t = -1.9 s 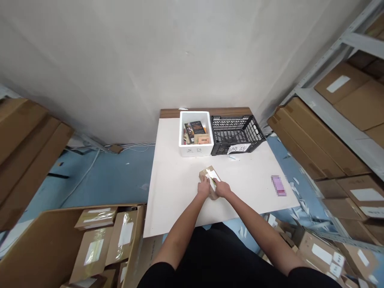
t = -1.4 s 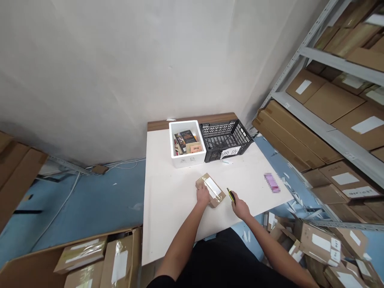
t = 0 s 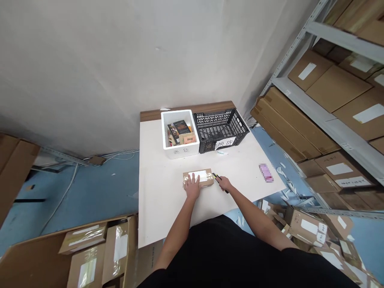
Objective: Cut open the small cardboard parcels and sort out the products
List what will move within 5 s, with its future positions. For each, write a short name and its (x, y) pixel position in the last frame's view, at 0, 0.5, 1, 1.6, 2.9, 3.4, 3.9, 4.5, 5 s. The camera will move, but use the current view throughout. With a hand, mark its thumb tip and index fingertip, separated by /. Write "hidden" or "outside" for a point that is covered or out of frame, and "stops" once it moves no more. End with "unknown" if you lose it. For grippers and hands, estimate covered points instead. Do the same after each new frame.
small cardboard parcel with white label: (199, 178) (200, 178) (197, 175) (195, 177) (196, 179) (195, 180) (200, 179) (188, 181) (189, 180)
black and yellow utility knife: (221, 182) (223, 185) (215, 184) (214, 173) (217, 184) (218, 190) (214, 175) (202, 185) (202, 185)
left hand: (201, 185)/(199, 176) (202, 186)/(200, 176) (193, 180)/(188, 172) (196, 187)/(200, 175) (199, 182)/(195, 174) (199, 182)/(195, 174) (196, 182)/(194, 177) (184, 188)/(178, 182) (179, 184)/(176, 181)
right hand: (215, 178)/(219, 183) (218, 182)/(221, 187) (208, 179)/(212, 182) (213, 173)/(212, 174) (211, 178)/(214, 183) (213, 185)/(215, 190) (207, 174)/(212, 175) (200, 176)/(200, 181) (199, 178)/(197, 178)

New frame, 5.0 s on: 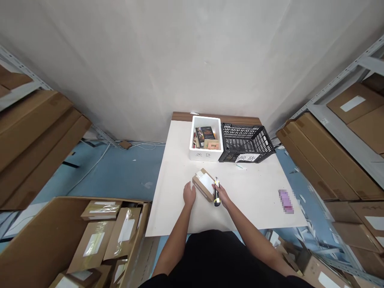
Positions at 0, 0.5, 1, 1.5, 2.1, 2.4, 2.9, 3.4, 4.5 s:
small cardboard parcel with white label: (205, 184) (205, 185) (204, 184) (207, 185) (209, 183) (210, 181) (209, 182) (209, 182) (211, 179)
black and yellow utility knife: (217, 192) (208, 177) (204, 177) (219, 201) (226, 182) (232, 187) (231, 192) (234, 195) (225, 187)
left hand: (194, 185)/(191, 181) (204, 191)/(200, 176) (204, 191)/(200, 176) (205, 190)/(200, 176) (210, 193)/(204, 184) (212, 189)/(214, 179) (212, 189)/(213, 180) (212, 189)/(213, 181) (206, 183)/(205, 175)
right hand: (215, 184)/(213, 184) (208, 179)/(208, 173) (205, 185)/(203, 176) (224, 211)/(219, 204) (219, 183)/(227, 177) (231, 181)/(229, 182) (226, 184)/(228, 189) (227, 187)/(230, 192) (218, 184)/(223, 186)

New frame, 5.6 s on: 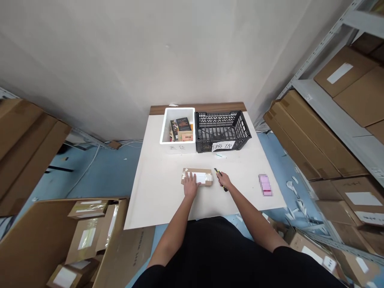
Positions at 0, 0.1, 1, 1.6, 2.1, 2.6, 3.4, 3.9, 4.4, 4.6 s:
small cardboard parcel with white label: (197, 177) (196, 177) (197, 178) (200, 178) (201, 181) (202, 182) (204, 181) stops
black and yellow utility knife: (221, 178) (221, 182) (220, 182) (229, 193) (240, 187) stops
left hand: (199, 181)/(195, 174) (200, 182)/(195, 174) (201, 182)/(196, 175) (197, 179)/(195, 170) (201, 182)/(193, 177) (195, 178)/(194, 183) (193, 180)/(191, 176) (204, 187)/(203, 189) (205, 189)/(204, 195) (207, 198)/(204, 199)
right hand: (217, 172)/(217, 177) (216, 177)/(218, 182) (213, 175)/(218, 181) (228, 185)/(229, 186) (207, 181)/(214, 176) unknown

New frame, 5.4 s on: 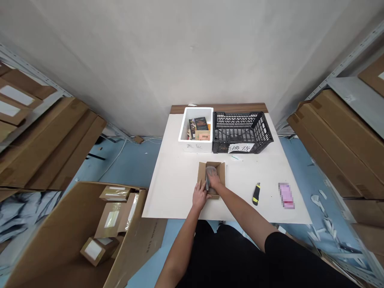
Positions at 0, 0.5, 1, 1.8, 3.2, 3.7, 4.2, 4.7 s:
small cardboard parcel with white label: (211, 179) (202, 179) (187, 173) (177, 175) stops
translucent white wrapping bag: (211, 174) (197, 179) (199, 172) (209, 176) (215, 187) stops
yellow and blue product packet: hidden hidden (213, 176) (217, 186) (220, 165) (221, 168) (219, 153) (209, 153)
left hand: (211, 195)/(209, 195) (201, 195)/(198, 195) (186, 189)/(182, 188) (205, 186)/(209, 185) (219, 173)/(216, 162) (220, 175)/(219, 163) (222, 167)/(220, 158) (198, 156)/(199, 148)
right hand: (209, 185)/(207, 170) (201, 180)/(200, 172) (209, 166)/(204, 159) (214, 199)/(212, 187) (233, 174)/(232, 169) (235, 177)/(233, 167) (224, 172)/(222, 162) (212, 159)/(213, 152)

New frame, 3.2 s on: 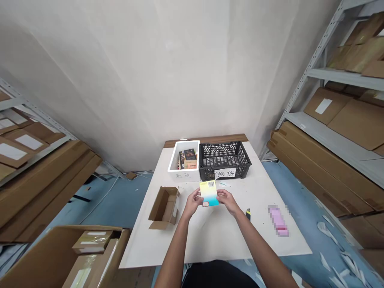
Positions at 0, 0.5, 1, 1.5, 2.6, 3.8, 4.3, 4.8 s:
small cardboard parcel with white label: (165, 206) (165, 206) (165, 206) (165, 206) (165, 206) (165, 206) (165, 213) (175, 214)
translucent white wrapping bag: (210, 216) (210, 216) (210, 216) (210, 216) (210, 216) (207, 212) (184, 196) (182, 213)
yellow and blue product packet: (209, 193) (209, 195) (205, 181) (195, 181) (194, 165) stops
left hand: (204, 198)/(202, 189) (204, 199)/(203, 188) (205, 191)/(204, 182) (183, 183)/(185, 175) (176, 172)/(177, 166) (206, 225)/(210, 217) (170, 227)/(167, 218) (177, 237)/(176, 231)
right hand: (217, 198)/(217, 194) (216, 200)/(216, 191) (206, 196)/(205, 186) (196, 184)/(197, 178) (197, 173)/(199, 167) (207, 213)/(206, 218) (183, 205)/(182, 205) (174, 228)/(175, 218)

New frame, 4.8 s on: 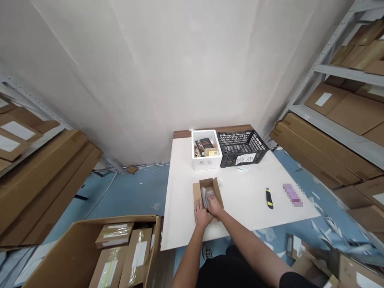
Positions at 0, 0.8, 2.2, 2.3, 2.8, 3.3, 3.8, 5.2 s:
small cardboard parcel with white label: (207, 196) (310, 194) hidden hidden hidden hidden hidden hidden
translucent white wrapping bag: (208, 196) (299, 197) hidden hidden hidden hidden hidden hidden
small cardboard parcel with yellowish tape: (115, 234) (115, 234) (115, 234) (115, 234) (115, 234) (115, 234) (115, 234) (112, 247)
left hand: (213, 215)/(209, 211) (293, 213)/(293, 214) outside outside (239, 207)/(239, 193) (141, 267)/(134, 252) (96, 287)/(85, 278) (110, 259)/(94, 261)
right hand: (208, 208)/(206, 200) (310, 224)/(305, 219) outside outside (262, 207)/(259, 194) (162, 245)/(152, 235) (117, 247)/(103, 242) unknown

